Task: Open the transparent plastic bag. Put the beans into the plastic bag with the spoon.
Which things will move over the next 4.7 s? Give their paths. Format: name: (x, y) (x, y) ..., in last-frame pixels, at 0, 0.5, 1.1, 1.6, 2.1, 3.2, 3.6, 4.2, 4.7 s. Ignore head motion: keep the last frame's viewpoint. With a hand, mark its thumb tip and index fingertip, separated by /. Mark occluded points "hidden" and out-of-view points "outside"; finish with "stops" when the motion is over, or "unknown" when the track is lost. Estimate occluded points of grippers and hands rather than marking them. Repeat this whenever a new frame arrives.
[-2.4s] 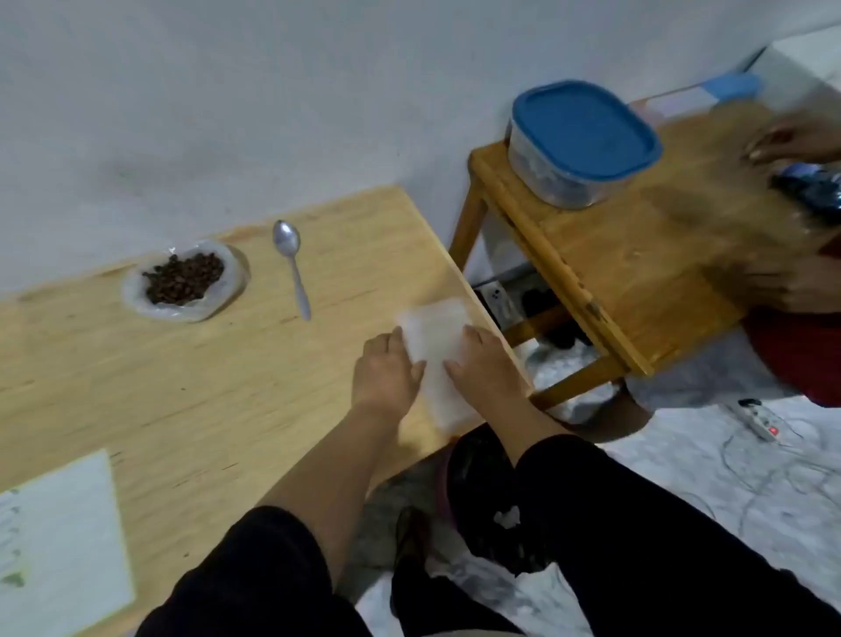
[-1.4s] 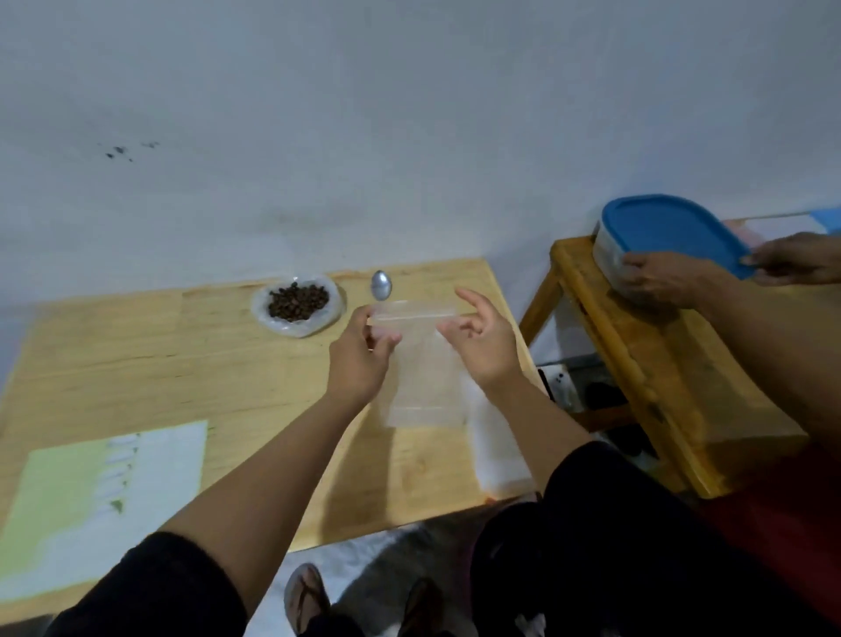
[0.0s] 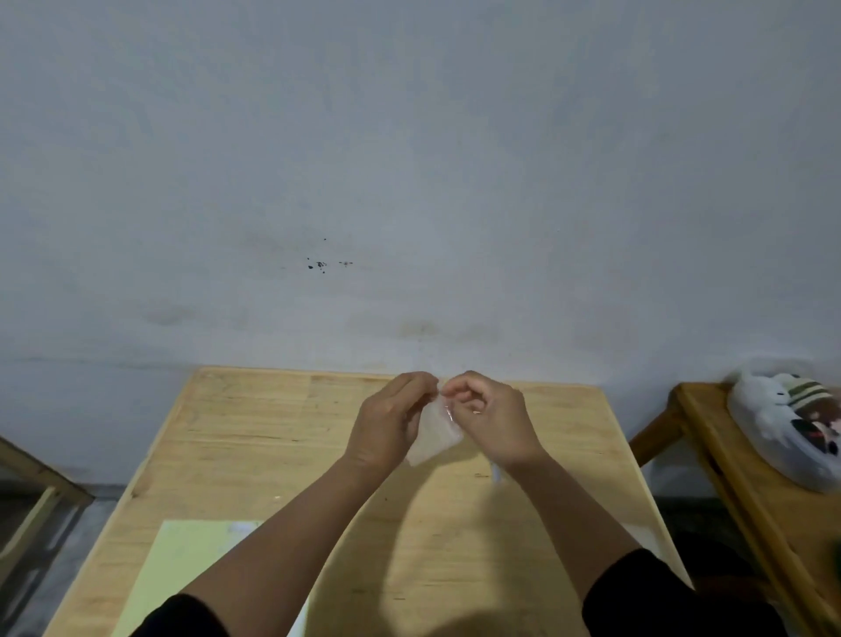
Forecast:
transparent zip bag: (432, 428) (433, 411) (429, 417) (425, 414) (405, 409) (369, 431) (372, 434) (375, 439) (386, 422)
metal spoon: (495, 470) (495, 470) (495, 470) (495, 470) (495, 470) (484, 417) (493, 406) (453, 395) (459, 389)
left hand: (421, 397)/(436, 388) (437, 392)/(438, 386) (436, 395)/(437, 382) (423, 393)/(424, 375) (428, 442)/(404, 356) (401, 445)/(357, 393) (404, 448)/(361, 397) (411, 447)/(364, 398) (417, 431)/(371, 387)
right hand: (450, 400)/(441, 394) (443, 402)/(442, 394) (437, 405)/(436, 399) (443, 394)/(434, 386) (427, 401)/(408, 390) (497, 459)/(500, 459) (504, 429)/(506, 424) (477, 395)/(465, 397) (491, 390)/(475, 391)

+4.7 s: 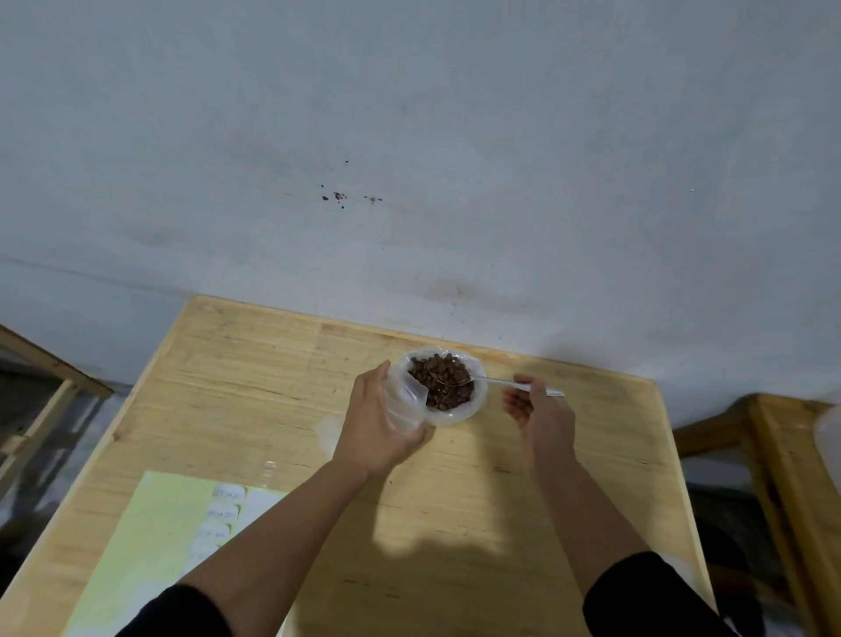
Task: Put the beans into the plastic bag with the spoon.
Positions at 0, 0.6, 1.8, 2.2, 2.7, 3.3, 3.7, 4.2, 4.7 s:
transparent zip bag: (401, 405) (398, 414) (404, 404) (404, 404) (407, 401) (411, 423) (419, 427) (427, 459) (391, 489)
metal spoon: (497, 382) (493, 380) (480, 402) (497, 389) (466, 399) (521, 411) stops
left hand: (437, 425)/(388, 356) (431, 430)/(384, 361) (438, 428)/(390, 357) (436, 426)/(388, 356) (437, 416)/(393, 348) (434, 445)/(397, 370) (444, 452)/(410, 371) (451, 462)/(418, 361) (383, 391)/(375, 361)
right hand: (532, 381)/(512, 381) (534, 383)/(514, 379) (507, 404)/(488, 401) (530, 388)/(511, 386) (496, 425)/(491, 414) (523, 444)/(524, 442) (525, 432)/(524, 430) (449, 402)/(444, 403) (459, 407)/(475, 384)

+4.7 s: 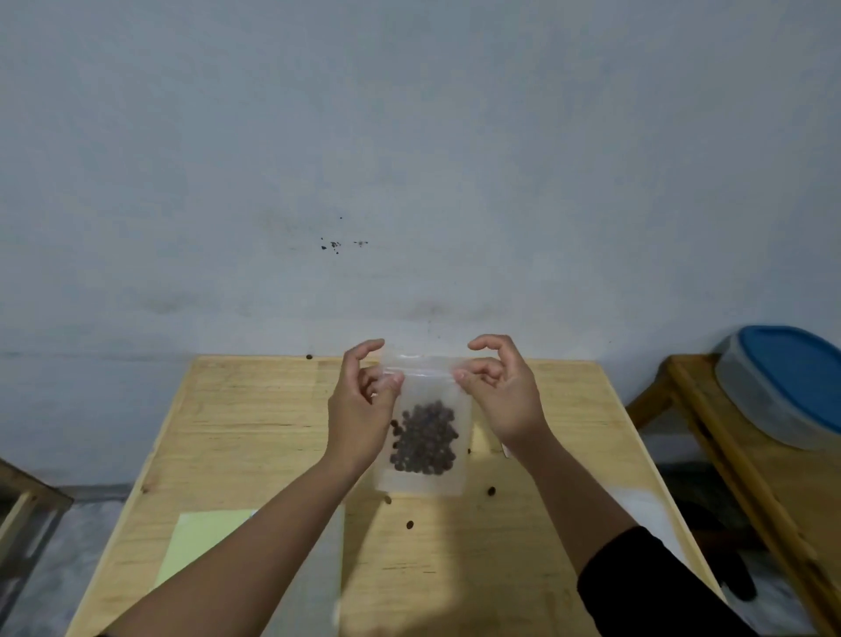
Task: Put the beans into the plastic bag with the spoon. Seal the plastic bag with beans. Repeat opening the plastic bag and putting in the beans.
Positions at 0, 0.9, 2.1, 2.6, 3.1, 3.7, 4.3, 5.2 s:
transparent zip bag: (424, 427) (422, 467) (403, 555) stops
transparent zip bag: hidden hidden hidden (634, 540) (634, 540) (644, 543) (582, 427) (457, 385)
left hand: (399, 373)/(391, 348) (411, 403)/(413, 401) (455, 501)/(452, 499) (581, 528)/(580, 509) (611, 496)/(609, 476) (616, 484)/(629, 484) (580, 420)/(571, 392) (460, 368)/(451, 357)
right hand: (457, 373)/(466, 351) (419, 402)/(424, 393) (479, 521)/(485, 502) (646, 562)/(662, 526) (644, 586)/(635, 578) (655, 538)/(657, 516) (595, 425)/(574, 424) (462, 382)/(453, 373)

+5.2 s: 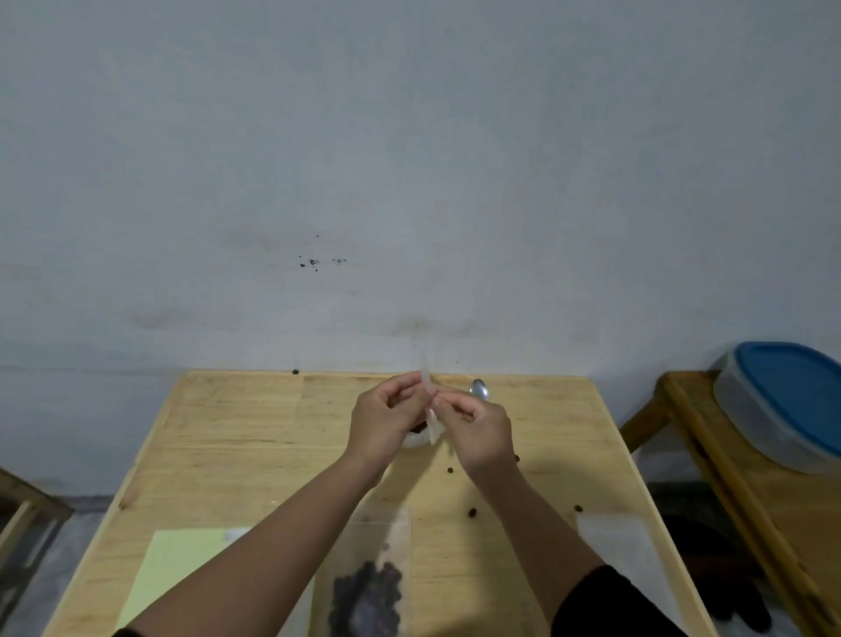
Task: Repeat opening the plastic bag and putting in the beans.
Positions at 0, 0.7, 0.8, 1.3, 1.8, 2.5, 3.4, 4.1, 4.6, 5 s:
transparent zip bag: (430, 405) (449, 407) (448, 414) (446, 413) (427, 408) (402, 411) (375, 416) (358, 418) (364, 426) (372, 426)
metal spoon: (480, 394) (480, 394) (480, 394) (480, 394) (480, 394) (480, 394) (480, 394) (489, 392) (455, 408) (446, 419)
left hand: (432, 388)/(425, 375) (439, 383)/(448, 365) (438, 384)/(452, 371) (446, 388)/(451, 374) (415, 393)/(425, 374) (415, 445)/(402, 365) (398, 443)/(366, 372) (383, 443)/(345, 381) (393, 442)/(353, 390) (395, 442)/(354, 390)
right hand: (434, 402)/(424, 392) (462, 385)/(456, 387) (467, 388)/(450, 391) (453, 391)/(455, 393) (449, 387)/(427, 378) (421, 408)/(392, 401) (485, 434)/(488, 430) (500, 412)/(494, 405) (473, 399)/(461, 400) (469, 416)/(453, 413)

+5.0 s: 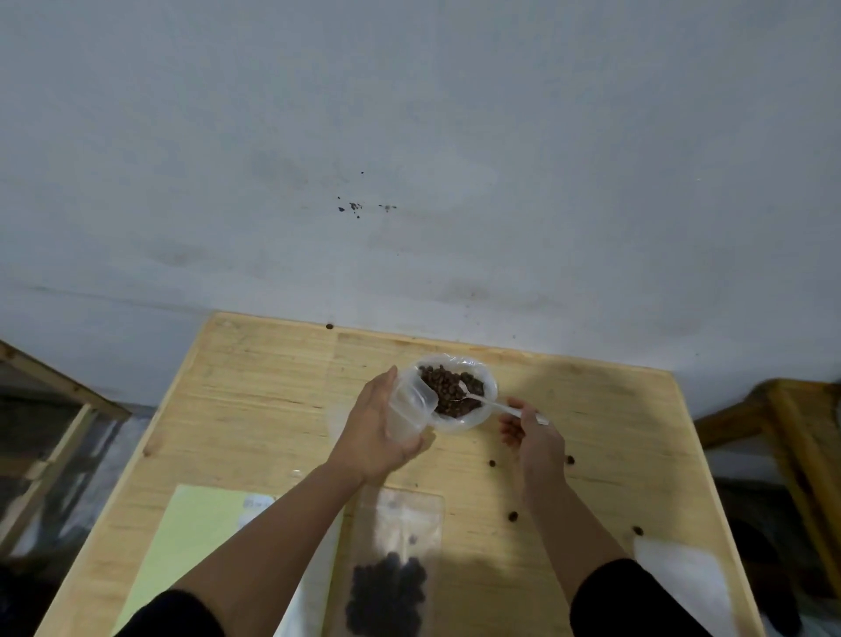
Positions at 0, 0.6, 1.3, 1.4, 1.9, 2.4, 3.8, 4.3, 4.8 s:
transparent zip bag: (409, 407) (412, 399) (413, 400) (413, 399) (414, 399) (415, 393) (427, 423) (436, 432) (440, 458)
metal spoon: (493, 403) (500, 386) (506, 388) (499, 384) (473, 410) (505, 390) (553, 418) (544, 419) (537, 543)
left hand: (434, 431)/(392, 362) (436, 424)/(393, 355) (439, 425)/(393, 355) (438, 423)/(393, 354) (437, 422)/(394, 355) (437, 419)/(395, 350) (447, 446)/(403, 374) (458, 457)/(412, 380) (474, 508)/(420, 375)
right hand: (523, 409)/(504, 403) (537, 387)/(516, 383) (541, 389)/(520, 384) (534, 382)/(509, 380) (510, 416)/(490, 410) (538, 393)/(519, 387) (562, 451)/(561, 452) (547, 450)/(544, 463) (455, 422)/(449, 418)

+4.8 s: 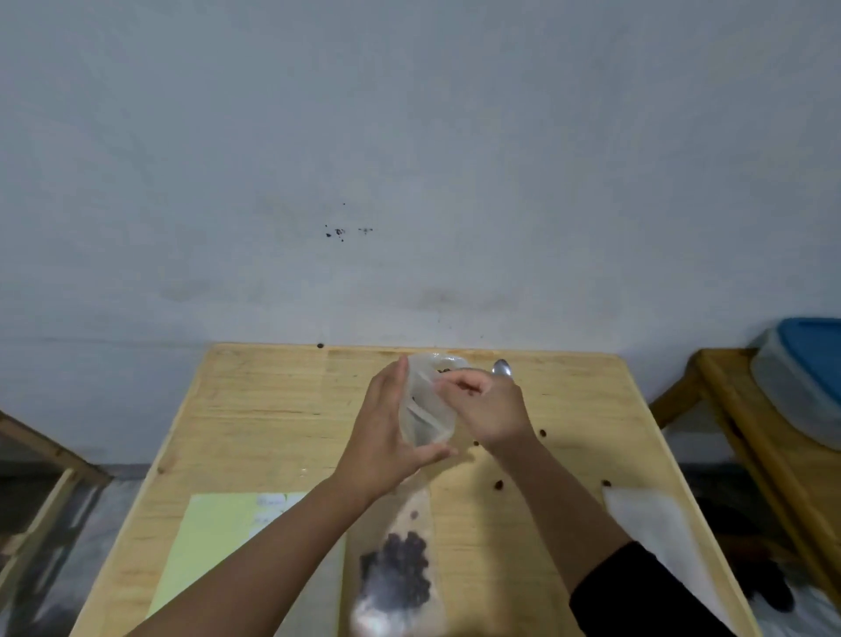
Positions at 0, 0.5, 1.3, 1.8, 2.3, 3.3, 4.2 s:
transparent zip bag: (427, 407) (419, 433) (456, 432) (426, 428) (393, 543) (401, 552) (401, 552)
left hand: (459, 449)/(405, 352) (397, 363)/(395, 359) (426, 360)/(434, 358) (410, 356)/(412, 356) (380, 508)/(376, 477) (473, 525)/(480, 489) (623, 506)/(621, 481)
right hand: (436, 381)/(431, 380) (455, 382)/(475, 332) (480, 368)/(480, 361) (438, 391)/(433, 376) (410, 514)/(403, 507) (537, 512)/(549, 472) (648, 600)/(651, 575)

